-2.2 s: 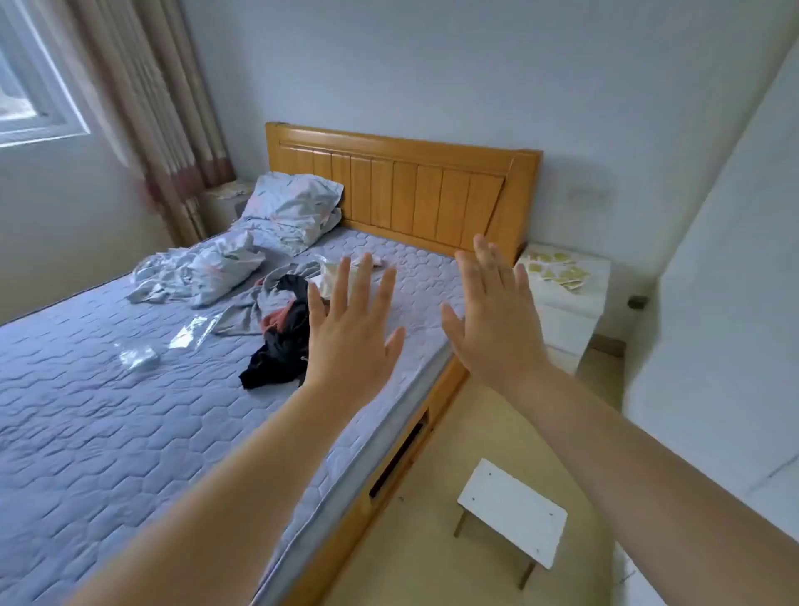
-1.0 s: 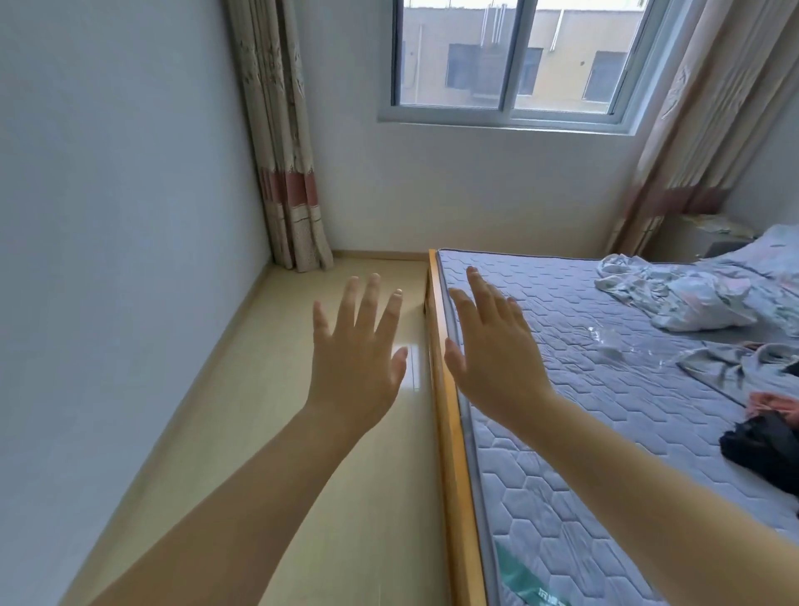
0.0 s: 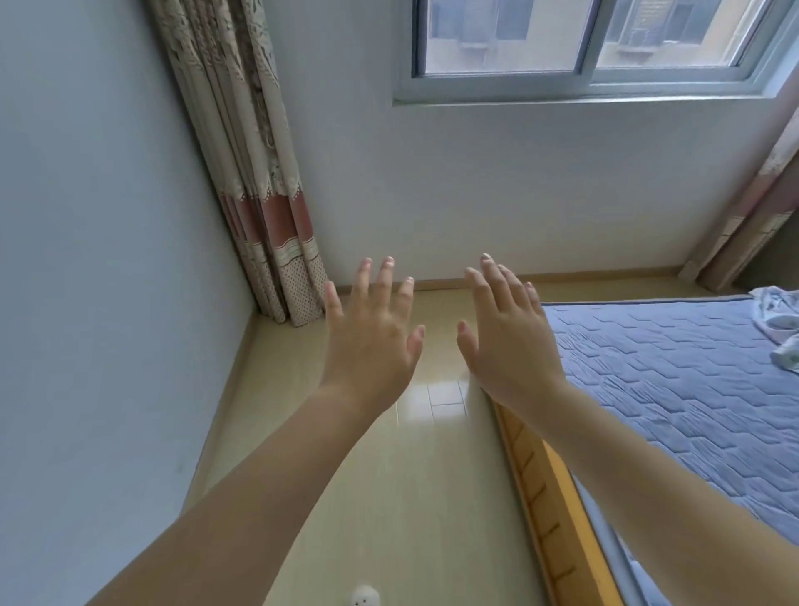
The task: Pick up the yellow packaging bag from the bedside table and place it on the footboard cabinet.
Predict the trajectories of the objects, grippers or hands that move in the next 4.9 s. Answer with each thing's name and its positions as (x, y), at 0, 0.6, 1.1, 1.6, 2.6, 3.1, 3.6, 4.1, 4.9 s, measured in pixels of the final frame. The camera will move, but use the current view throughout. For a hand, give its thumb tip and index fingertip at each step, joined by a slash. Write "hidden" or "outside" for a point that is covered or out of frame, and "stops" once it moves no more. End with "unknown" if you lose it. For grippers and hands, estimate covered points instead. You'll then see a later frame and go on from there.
left hand: (417, 327)/(399, 291) (453, 188)/(450, 178) (489, 146)/(496, 126) (569, 127)/(583, 111) outside outside outside outside outside
right hand: (463, 328)/(474, 278) (471, 177)/(483, 170) (505, 131)/(519, 127) (578, 122)/(597, 124) outside outside outside outside outside

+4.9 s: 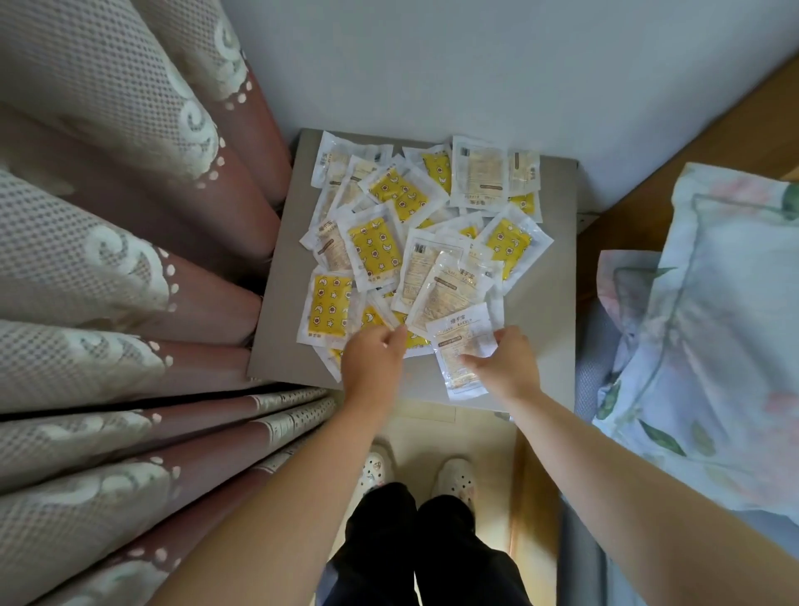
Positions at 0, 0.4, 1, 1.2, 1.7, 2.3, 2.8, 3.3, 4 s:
bunch of yellow packaging bags: (330, 305) (335, 299) (353, 327) (356, 328) (358, 330) (366, 330) (363, 324) (411, 354) outside
bunch of yellow packaging bags: (462, 350) (462, 333) (489, 324) (477, 308) (449, 304) (449, 306) (488, 308) (510, 362) outside
left hand: (397, 324)/(397, 353) (356, 314)/(323, 280) (358, 341)/(335, 292) (363, 347)/(335, 293) (370, 351)/(335, 311) (380, 338)/(350, 329) (382, 321)/(375, 310) (411, 362)/(420, 337) outside
right hand: (459, 355)/(491, 337) (440, 354)/(480, 333) (499, 338)/(495, 338) (474, 307)/(472, 313) (446, 301)/(486, 297) (441, 300)/(462, 305) (475, 307)/(477, 304) (489, 359)/(494, 343) outside

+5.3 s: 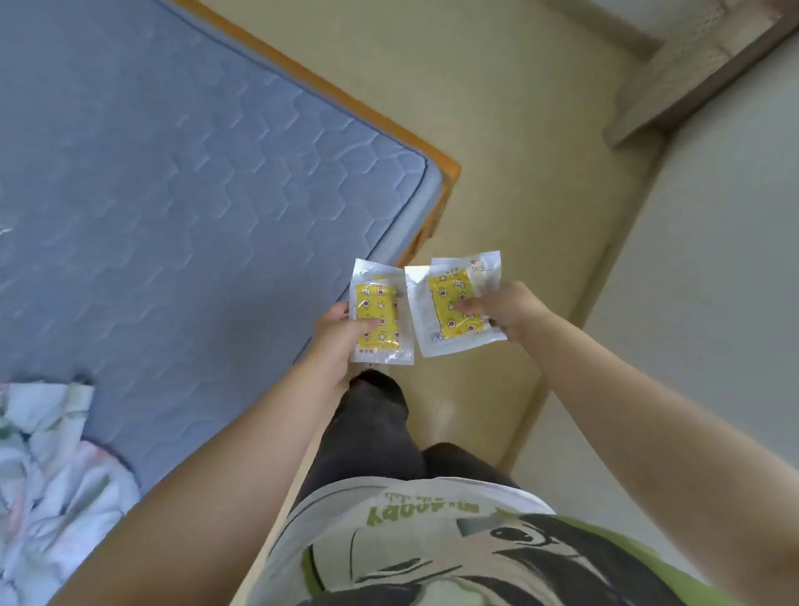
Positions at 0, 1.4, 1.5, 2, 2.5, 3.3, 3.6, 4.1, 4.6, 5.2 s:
bunch of yellow packaging bags: (380, 314) outside outside outside outside outside outside outside outside outside
bunch of yellow packaging bags: (456, 304) outside outside outside outside outside outside outside outside outside
left hand: (381, 324)/(371, 307) outside outside outside outside outside outside outside outside outside
right hand: (448, 309)/(464, 303) outside outside outside outside outside outside outside outside outside

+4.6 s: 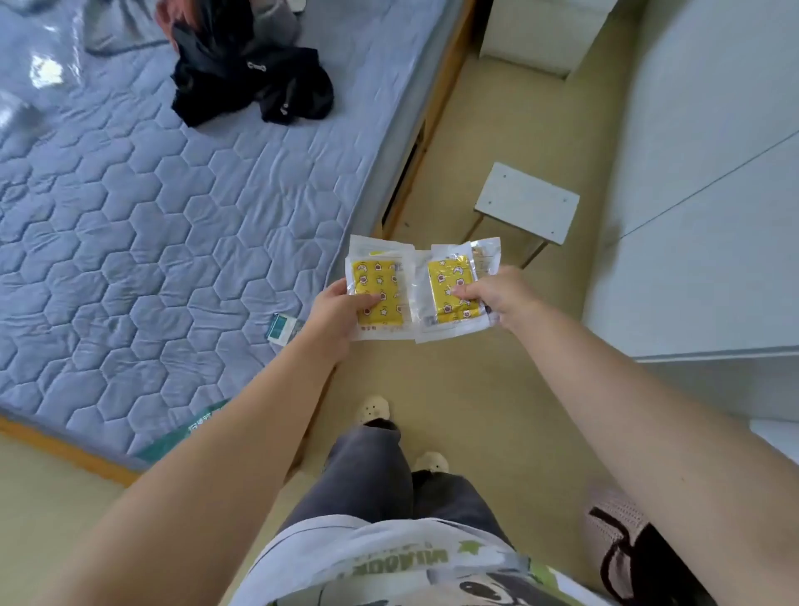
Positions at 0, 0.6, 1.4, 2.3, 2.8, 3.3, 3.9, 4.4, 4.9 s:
bunch of yellow packaging bags: (378, 291) outside outside outside outside outside hidden hidden hidden
bunch of yellow packaging bags: (456, 289) outside outside outside outside outside hidden hidden hidden
left hand: (381, 299)/(376, 284) outside outside outside outside outside outside outside outside
right hand: (444, 297)/(457, 282) outside outside outside outside outside outside outside outside

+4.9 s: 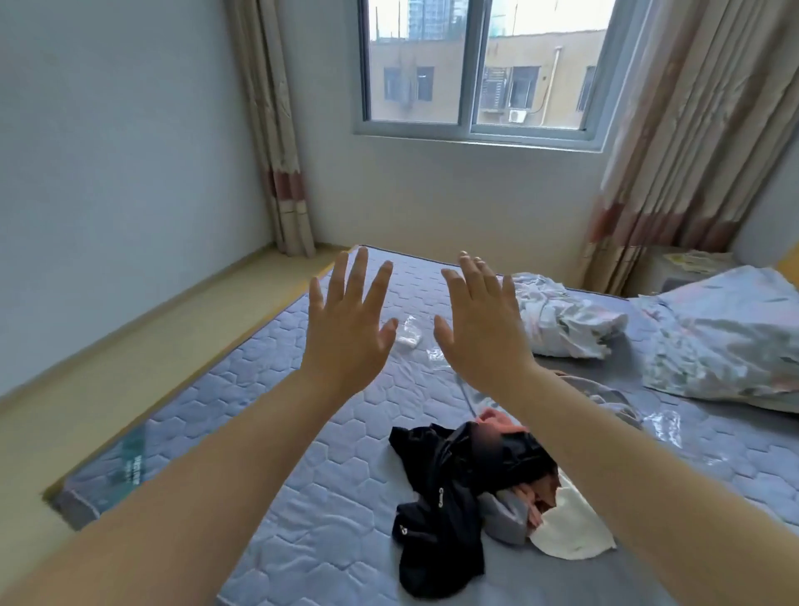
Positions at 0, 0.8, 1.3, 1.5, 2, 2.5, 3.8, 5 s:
left hand: (391, 320)/(382, 264) (23, 234)/(8, 190) outside outside outside (142, 140)/(147, 122) (354, 138)/(361, 129) (500, 154)/(512, 146)
right hand: (439, 326)/(452, 280) (70, 238)/(74, 205) outside outside (22, 159)/(31, 140) (148, 134)/(166, 129) (356, 136)/(368, 138) (499, 152)/(510, 155)

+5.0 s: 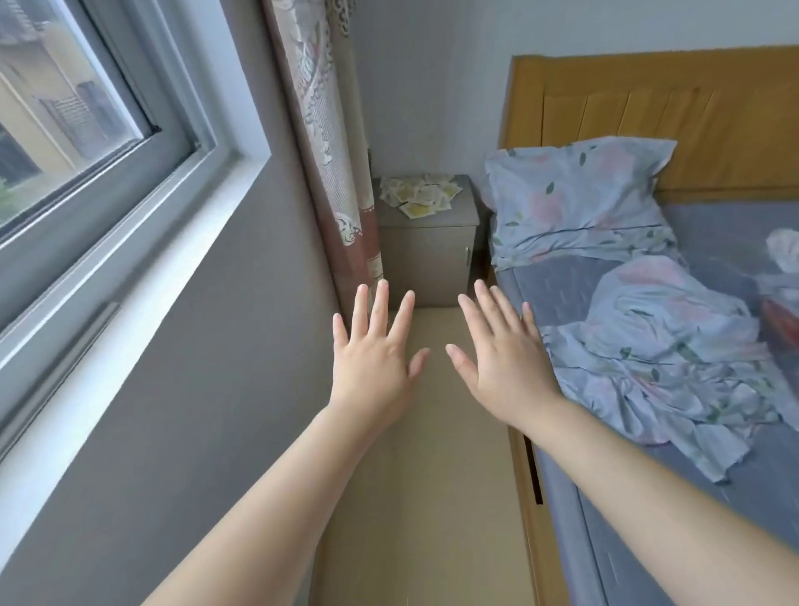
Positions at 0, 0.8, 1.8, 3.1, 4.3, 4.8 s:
bunch of yellow packaging bags: hidden hidden (427, 186) (437, 193) (436, 197) (444, 173)
left hand: (427, 343)/(407, 285) (450, 144)/(445, 120) (410, 197)/(404, 197) (411, 207)/(410, 205) (418, 213)/(412, 215) (419, 192)/(418, 192)
right hand: (451, 340)/(466, 302) (467, 127)/(480, 121) (442, 185)/(449, 188) (440, 192)/(433, 194) (437, 199)/(429, 196) (439, 177)/(440, 175)

